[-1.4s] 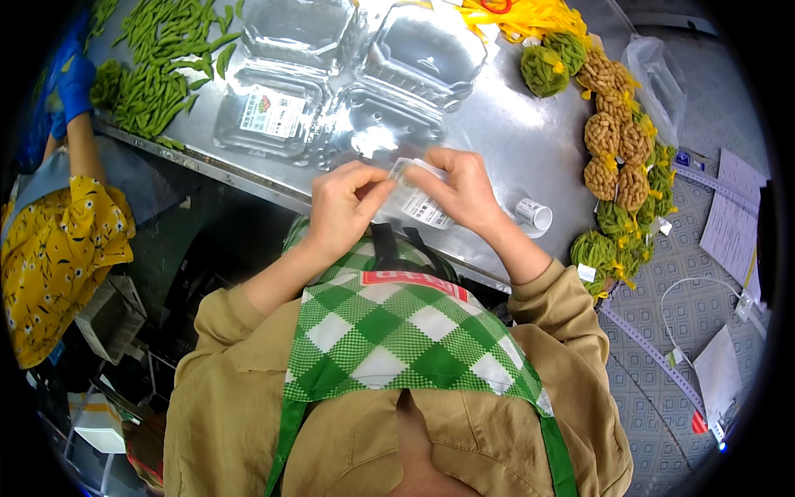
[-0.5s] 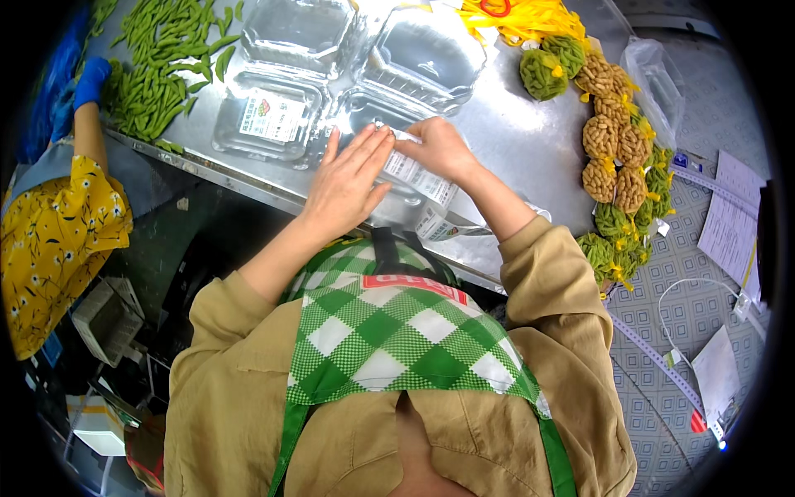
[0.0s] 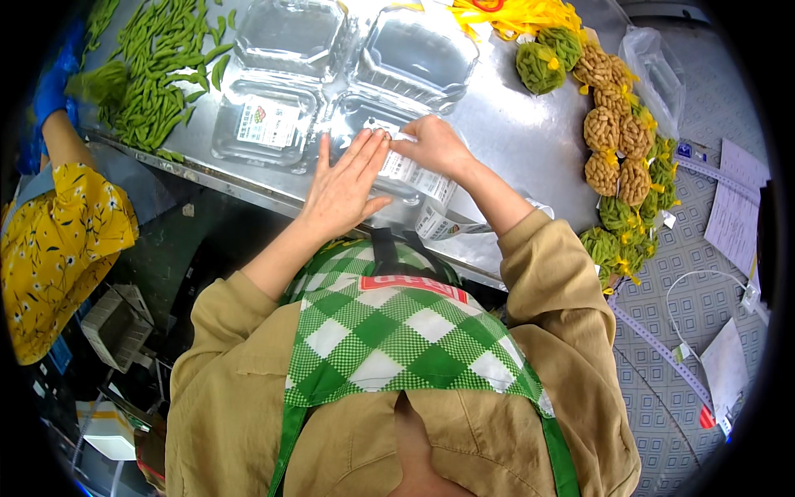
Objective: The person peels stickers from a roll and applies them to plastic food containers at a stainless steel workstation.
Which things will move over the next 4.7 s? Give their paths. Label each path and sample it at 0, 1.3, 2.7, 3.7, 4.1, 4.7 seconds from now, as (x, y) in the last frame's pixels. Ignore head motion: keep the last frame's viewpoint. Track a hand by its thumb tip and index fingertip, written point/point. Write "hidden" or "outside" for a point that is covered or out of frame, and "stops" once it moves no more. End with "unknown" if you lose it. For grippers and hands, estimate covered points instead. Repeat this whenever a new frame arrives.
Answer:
roll of white printed stickers with trailing strip: (426, 180) (455, 167) (449, 194) (504, 149) (528, 165) (485, 165)
clear plastic clamshell container: (397, 99) (397, 99) (397, 99) (438, 118) (460, 132) (314, 123)
left hand: (384, 199)/(386, 141) (437, 186)/(440, 146) (433, 189)/(427, 181) (415, 96)/(472, 29) (364, 55)/(393, 66) (230, 74)/(242, 82)
right hand: (393, 146)/(404, 146) (455, 175)/(458, 155) (454, 182)/(461, 183) (509, 115)/(499, 115) (550, 142)/(534, 130) (492, 142)/(487, 146)

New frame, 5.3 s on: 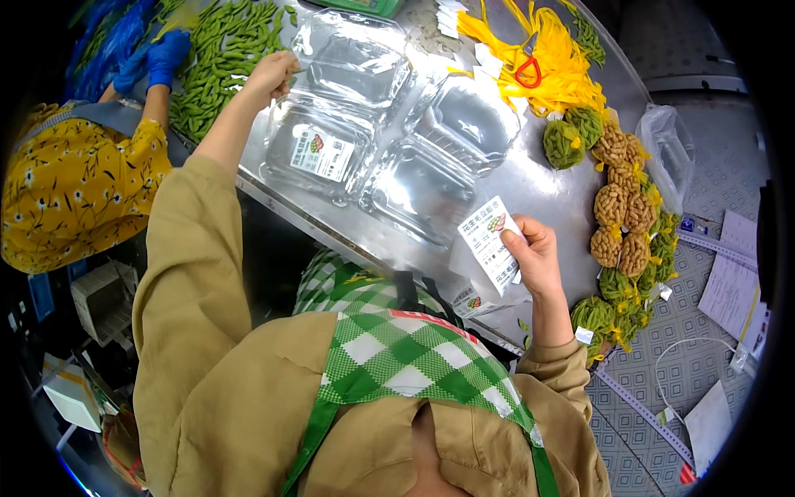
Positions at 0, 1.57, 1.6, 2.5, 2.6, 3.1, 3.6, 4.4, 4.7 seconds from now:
roll of white printed stickers with trailing strip: (493, 248) (456, 234) (456, 234) (500, 256) (509, 260) (494, 268) (529, 218) (514, 221) (505, 262)
clear plastic clamshell container: (335, 109) (366, 114) (366, 114) (366, 114) (366, 114) (366, 114) (366, 114) hidden hidden
clear plastic clamshell container: (443, 159) (443, 159) (443, 159) (443, 159) (443, 159) (445, 159) (461, 167) (346, 122) (347, 109)
left hand: (296, 56)/(298, 68) (391, 197)/(390, 179) (392, 199)/(391, 180) (412, 257)/(441, 204) (419, 247)/(454, 199) (433, 136)/(498, 97) (453, 143)/(520, 104) (337, 67)/(312, 39) (364, 61)/(330, 25)
right hand: (502, 233)/(499, 237) (438, 201)/(444, 203) (437, 199)/(443, 201) (492, 227)/(497, 235) (508, 237)/(508, 244) (497, 244)/(495, 250) (555, 196)/(545, 174) (532, 193)/(513, 182) (520, 243)/(513, 252)

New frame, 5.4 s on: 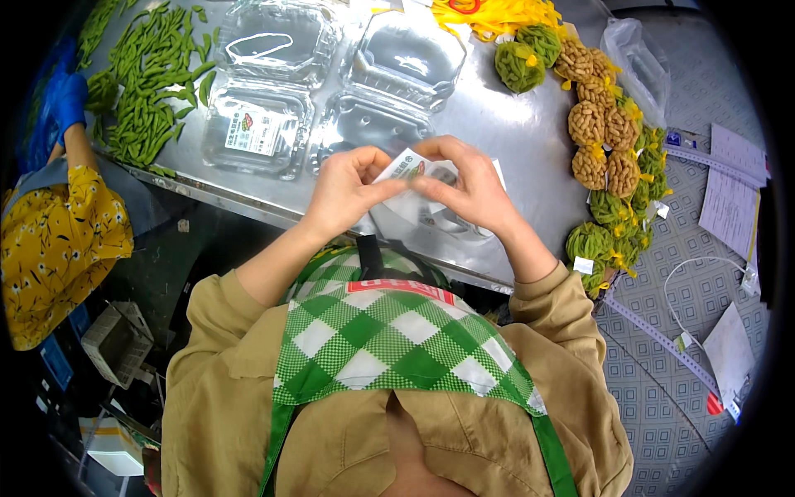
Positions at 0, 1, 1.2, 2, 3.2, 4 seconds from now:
roll of white printed stickers with trailing strip: (429, 193) (426, 180) (419, 175) (422, 172) (463, 226) (489, 165)
clear plastic clamshell container: (390, 102) (390, 102) (390, 102) (390, 102) (395, 106) (406, 112)
left hand: (402, 185)/(397, 174) (348, 159)/(341, 138) (338, 157)/(331, 138) (378, 186)/(382, 134) (383, 92)/(438, 36) (398, 96)/(450, 33)
right hand: (417, 179)/(422, 162) (398, 148)/(418, 155) (383, 144)/(398, 150) (387, 141)/(398, 140) (473, 225)/(474, 223) (512, 126)/(485, 101)

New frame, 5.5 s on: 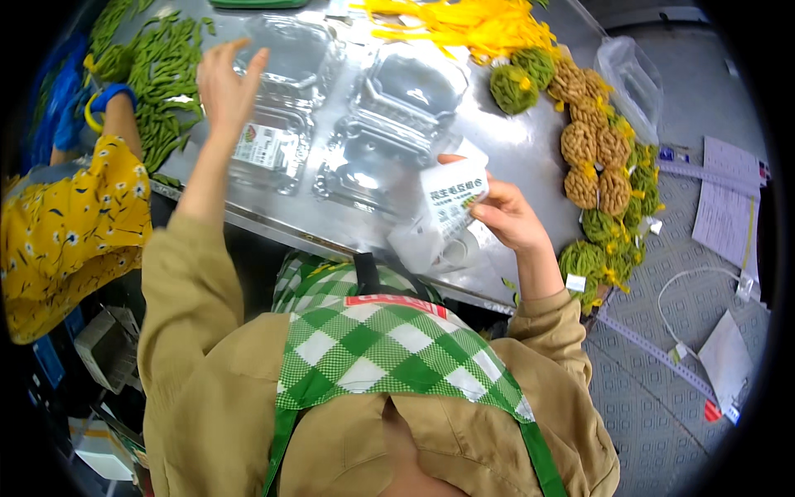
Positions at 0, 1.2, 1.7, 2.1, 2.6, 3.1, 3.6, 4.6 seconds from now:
roll of white printed stickers with trailing strip: (452, 205) (417, 217) (421, 198) (425, 201) (484, 213) (474, 227) (488, 196) (503, 229)
clear plastic clamshell container: (395, 129) (395, 129) (395, 129) (395, 129) (395, 129) (400, 128) (412, 138) (371, 138)
left hand: (274, 59)/(255, 51) (378, 204)/(374, 189) (345, 189)/(343, 169) (383, 210)/(386, 153) (387, 230)/(406, 175) (401, 119)/(445, 66) (408, 128)/(443, 82) (331, 106)/(328, 117)
right hand: (476, 212)/(455, 198) (404, 188)/(404, 189) (387, 162)/(393, 167) (387, 162)/(396, 159) (482, 193)/(485, 195) (472, 207)/(473, 210) (499, 167)/(487, 155) (526, 202)/(495, 173)

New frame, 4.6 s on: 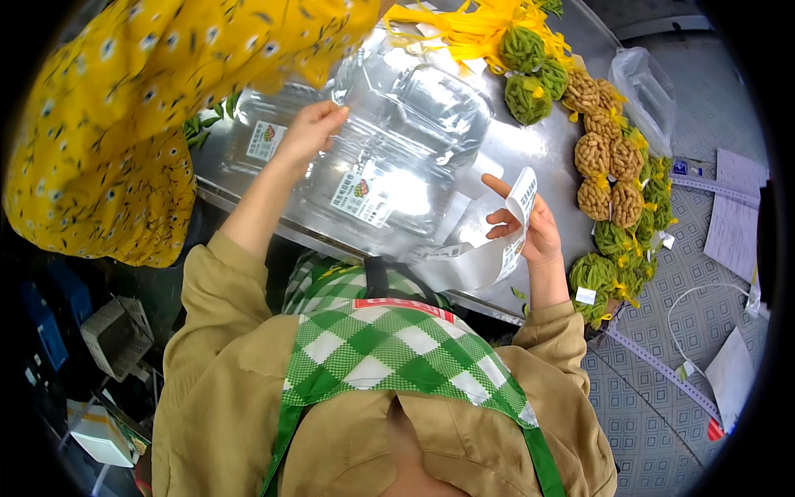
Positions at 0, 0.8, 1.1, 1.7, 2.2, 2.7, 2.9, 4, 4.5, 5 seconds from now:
roll of white printed stickers with trailing strip: (513, 236) (475, 228) (460, 229) (439, 248) (444, 224) (450, 224) (455, 224) (500, 232) (518, 228) (478, 246)
clear plastic clamshell container: (388, 143) (289, 102) (291, 106) (291, 106) (291, 106) (291, 106) (291, 106) (291, 106) (291, 106) hidden
clear plastic clamshell container: hidden (422, 150) (422, 150) (422, 150) (422, 150) (422, 150) (422, 150) (444, 149) (436, 171) (315, 123)
left hand: (350, 110)/(347, 120) (243, 83)/(228, 87) (384, 155)/(387, 137) (403, 215)/(401, 209) (375, 198)/(371, 176) (404, 234)/(410, 179) (404, 241)/(411, 181) (427, 132)/(467, 76) (393, 135)/(365, 80) (306, 72)/(297, 63)
right hand: (537, 210)/(507, 181) (479, 208)/(477, 215) (463, 210)/(457, 212) (423, 210)/(430, 208) (419, 185)/(423, 187) (416, 183)/(424, 181) (431, 194)/(437, 190) (504, 196)/(505, 189) (523, 186)/(522, 196) (470, 214)/(468, 210)

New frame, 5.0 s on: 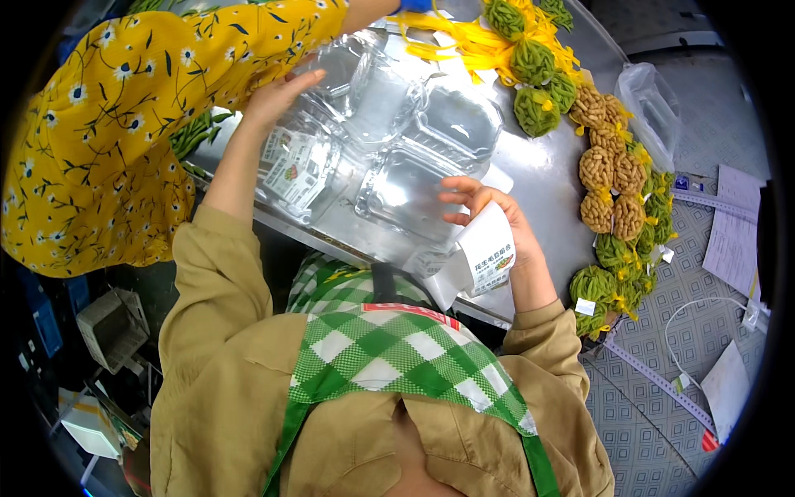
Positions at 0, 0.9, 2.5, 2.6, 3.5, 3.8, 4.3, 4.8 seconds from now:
roll of white printed stickers with trailing strip: (484, 252) (477, 244) (504, 270) (497, 268) (446, 257) (442, 254) stops
clear plastic clamshell container: (329, 124) (310, 107) stops
left hand: (322, 74)/(312, 64) (401, 154)/(406, 132) (455, 237)/(456, 240) (455, 237)/(455, 239) (419, 243)/(415, 234) (412, 239)/(408, 232) (412, 237)/(408, 232) (406, 231)/(402, 228)
right hand: (478, 220)/(476, 217) (472, 202)/(473, 199) (519, 267)/(541, 212) (504, 265)/(521, 214) (429, 233)/(432, 224) (424, 226)/(427, 221) stops

